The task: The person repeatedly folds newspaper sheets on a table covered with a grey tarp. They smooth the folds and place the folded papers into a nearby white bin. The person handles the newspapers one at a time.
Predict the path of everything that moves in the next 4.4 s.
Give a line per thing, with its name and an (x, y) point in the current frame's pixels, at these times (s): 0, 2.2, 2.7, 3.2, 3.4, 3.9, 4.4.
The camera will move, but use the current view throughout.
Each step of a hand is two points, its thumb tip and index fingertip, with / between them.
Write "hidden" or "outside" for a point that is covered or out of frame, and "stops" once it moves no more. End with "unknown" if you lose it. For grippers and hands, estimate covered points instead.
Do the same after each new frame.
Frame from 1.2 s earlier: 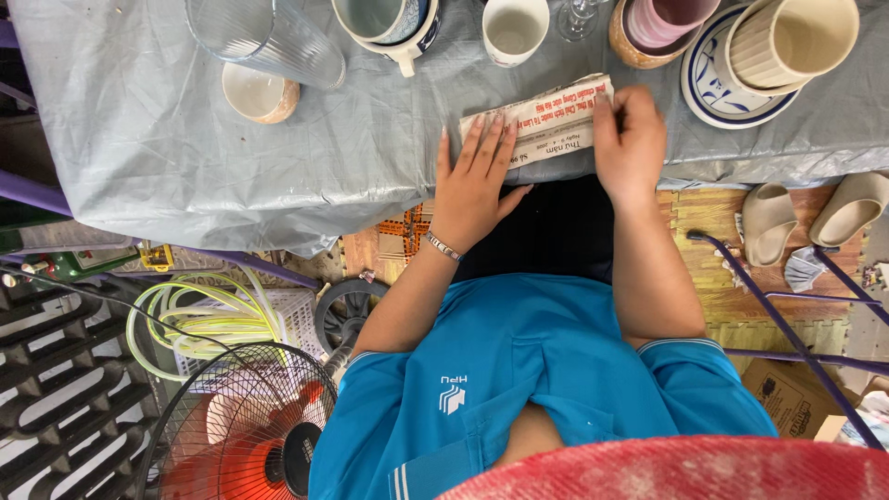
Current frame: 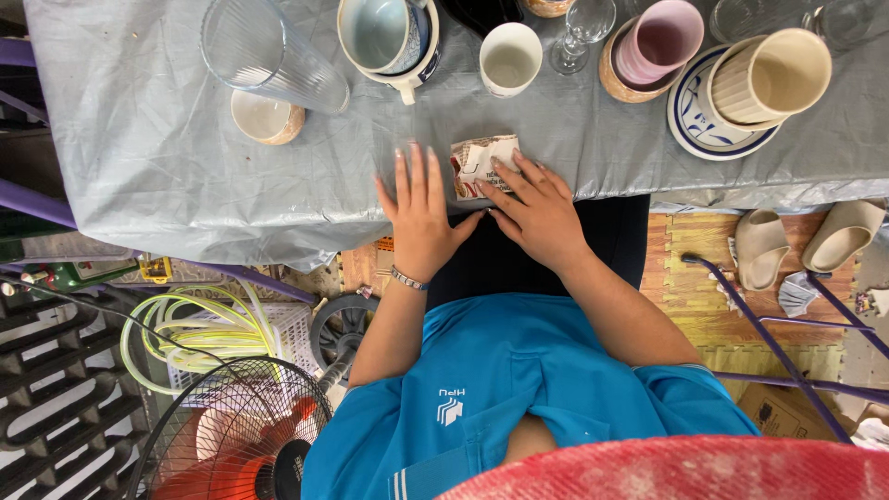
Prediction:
round crumpled newspaper bundle: hidden hidden hidden hidden (564, 136) (541, 153) (531, 154)
left hand: (482, 215)/(444, 157) (503, 167)/(496, 135) (509, 166)/(500, 132) (505, 164)/(499, 129) (499, 171)/(498, 142) (526, 194)/(508, 103) (538, 218)/(502, 108)

